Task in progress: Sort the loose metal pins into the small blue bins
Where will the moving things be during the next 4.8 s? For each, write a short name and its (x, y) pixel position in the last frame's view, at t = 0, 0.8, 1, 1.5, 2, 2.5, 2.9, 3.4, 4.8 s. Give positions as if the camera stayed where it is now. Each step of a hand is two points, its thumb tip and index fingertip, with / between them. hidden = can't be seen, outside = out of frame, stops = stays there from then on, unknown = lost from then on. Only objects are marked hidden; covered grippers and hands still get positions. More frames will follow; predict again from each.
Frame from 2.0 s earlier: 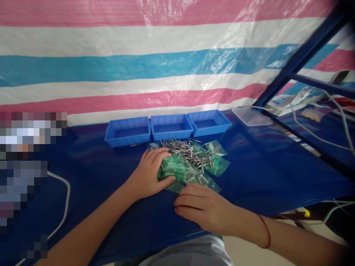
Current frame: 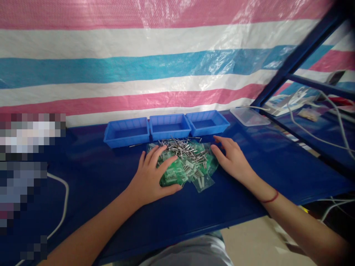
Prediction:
small green plastic bag of parts: (214, 149) (187, 135) (162, 137) (163, 144) (168, 148) (165, 140) (130, 132) stops
left hand: (179, 187)/(176, 159) (178, 154)/(168, 130) (166, 143)/(165, 144) (164, 143)/(167, 149) (166, 157)/(174, 151) (157, 144)/(156, 138) (130, 131)/(128, 126) (142, 139)/(143, 137) (143, 139)/(145, 135)
right hand: (211, 148)/(210, 139) (193, 127)/(195, 127) (166, 144)/(166, 139) (175, 155)/(164, 151) (174, 145)/(172, 143) (175, 149)/(171, 137) (180, 140)/(176, 133) (184, 134)/(175, 130) (186, 136)/(173, 131)

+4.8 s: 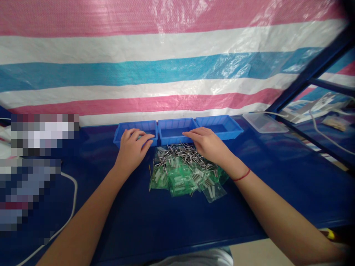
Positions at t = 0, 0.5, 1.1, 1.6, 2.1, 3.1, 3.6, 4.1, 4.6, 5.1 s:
small green plastic bag of parts: (181, 183) (184, 179) (177, 161) (176, 158) (170, 149) (132, 136) stops
small green plastic bag of parts: hidden hidden hidden hidden hidden (172, 170) (173, 152) (176, 158) (171, 152) (160, 140)
left hand: (152, 141)/(154, 137) (188, 196)/(189, 169) (181, 163)/(184, 159) (191, 180)/(179, 162) (171, 146)/(172, 160) (164, 161)/(160, 163) (179, 166)/(173, 138) (171, 160)/(178, 154) (171, 148)/(175, 152) (158, 144)/(158, 140)
right hand: (196, 140)/(182, 134) (193, 145)/(183, 136) (192, 144)/(190, 148) (180, 156)/(180, 164) (187, 161)/(176, 153) (175, 178)/(173, 166) (186, 152)/(181, 155) (183, 151)/(182, 166) (190, 160)/(179, 155) (188, 148)/(187, 148)

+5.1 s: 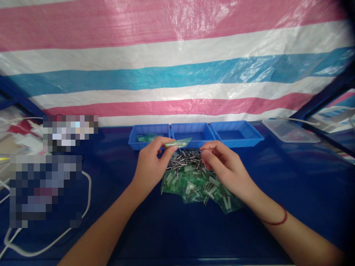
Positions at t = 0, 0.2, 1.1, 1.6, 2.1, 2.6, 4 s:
small green plastic bag of parts: (179, 143) (153, 131) (151, 137) (151, 137) (151, 137) (151, 137) hidden
small green plastic bag of parts: hidden hidden (186, 185) (186, 179) (187, 159) (191, 161) (153, 136)
left hand: (173, 147)/(173, 143) (149, 134)/(153, 130) (173, 151)/(177, 149) (177, 154)/(181, 151) (190, 163)/(186, 167) (185, 164)/(197, 157) (159, 142)/(156, 139)
right hand: (204, 153)/(202, 152) (199, 158)/(197, 158) (193, 198)/(181, 180) (190, 178)/(192, 178) (195, 162)/(198, 162) (197, 157)/(197, 166) (177, 202)/(167, 185)

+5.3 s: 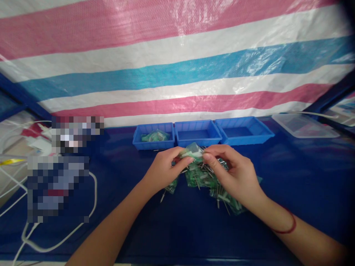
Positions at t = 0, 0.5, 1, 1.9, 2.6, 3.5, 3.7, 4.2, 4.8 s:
small green plastic bag of parts: (192, 153) (200, 163) (195, 159) (158, 135) stops
small green plastic bag of parts: (171, 185) (171, 185) (171, 185) (171, 185) (172, 177) (176, 179) (179, 177) (193, 166) (195, 153)
left hand: (192, 160)/(187, 162) (191, 163)/(199, 158) (187, 148)/(192, 171) (153, 135)/(148, 125) (184, 187)/(179, 161) (173, 196)/(171, 173) (175, 195)/(171, 171) (182, 178)/(176, 158) (197, 161)/(193, 161)
right hand: (207, 157)/(205, 156) (201, 157)/(202, 163) (211, 168)/(198, 166) (194, 177)/(186, 165) (177, 189)/(173, 181) (179, 182)/(176, 182) (183, 178)/(178, 180) (198, 163)/(192, 163) (198, 161)/(196, 153)

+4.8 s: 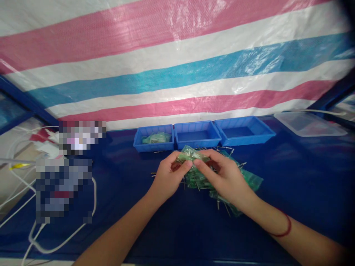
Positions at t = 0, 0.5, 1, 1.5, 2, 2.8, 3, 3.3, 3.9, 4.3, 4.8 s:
small green plastic bag of parts: (191, 155) (187, 163) (162, 138) (159, 139) (154, 138) (154, 138) (154, 138) (154, 138) (154, 138) (154, 138) hidden
small green plastic bag of parts: hidden hidden hidden hidden (203, 178) (195, 165) (192, 161) (197, 170) (193, 158) (190, 153) (140, 136)
left hand: (194, 163)/(191, 162) (181, 154)/(193, 174) (162, 142)/(166, 136) (164, 145)/(166, 137) (177, 158)/(183, 154) (200, 172)/(199, 162) (194, 166)/(191, 168) (190, 168)/(196, 165) (185, 158)/(193, 169) (187, 156)/(189, 159) (139, 135)/(131, 128)
right hand: (196, 162)/(194, 155) (201, 171)/(189, 168) (199, 166)/(196, 149) (191, 182)/(187, 167) (201, 186)/(196, 174) (206, 166)/(201, 164) (205, 160)/(204, 151) (198, 158)/(198, 170) (205, 168)/(201, 165) (197, 176)/(190, 171) (201, 169)/(196, 164)

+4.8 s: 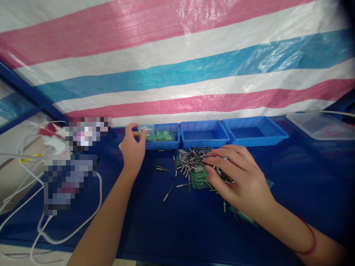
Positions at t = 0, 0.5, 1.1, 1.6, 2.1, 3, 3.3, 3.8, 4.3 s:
small green plastic bag of parts: (261, 183) (261, 183) (261, 183) (261, 183) (261, 183) (248, 171) (234, 156) (211, 161) (206, 159)
left hand: (145, 132)/(137, 125) (151, 135)/(148, 135) (158, 138)/(154, 135) (167, 142)/(165, 138) (236, 232)/(239, 204) (233, 229)/(240, 214) (233, 229)/(239, 214) (211, 174)/(201, 153) (205, 168)/(202, 168)
right hand: (209, 169)/(204, 164) (211, 162)/(212, 153) (215, 172)/(214, 153) (229, 177)/(225, 164) (230, 162)/(226, 156) (232, 154)/(223, 147) (238, 151)/(229, 145) (231, 163)/(233, 161) (211, 172)/(205, 160)

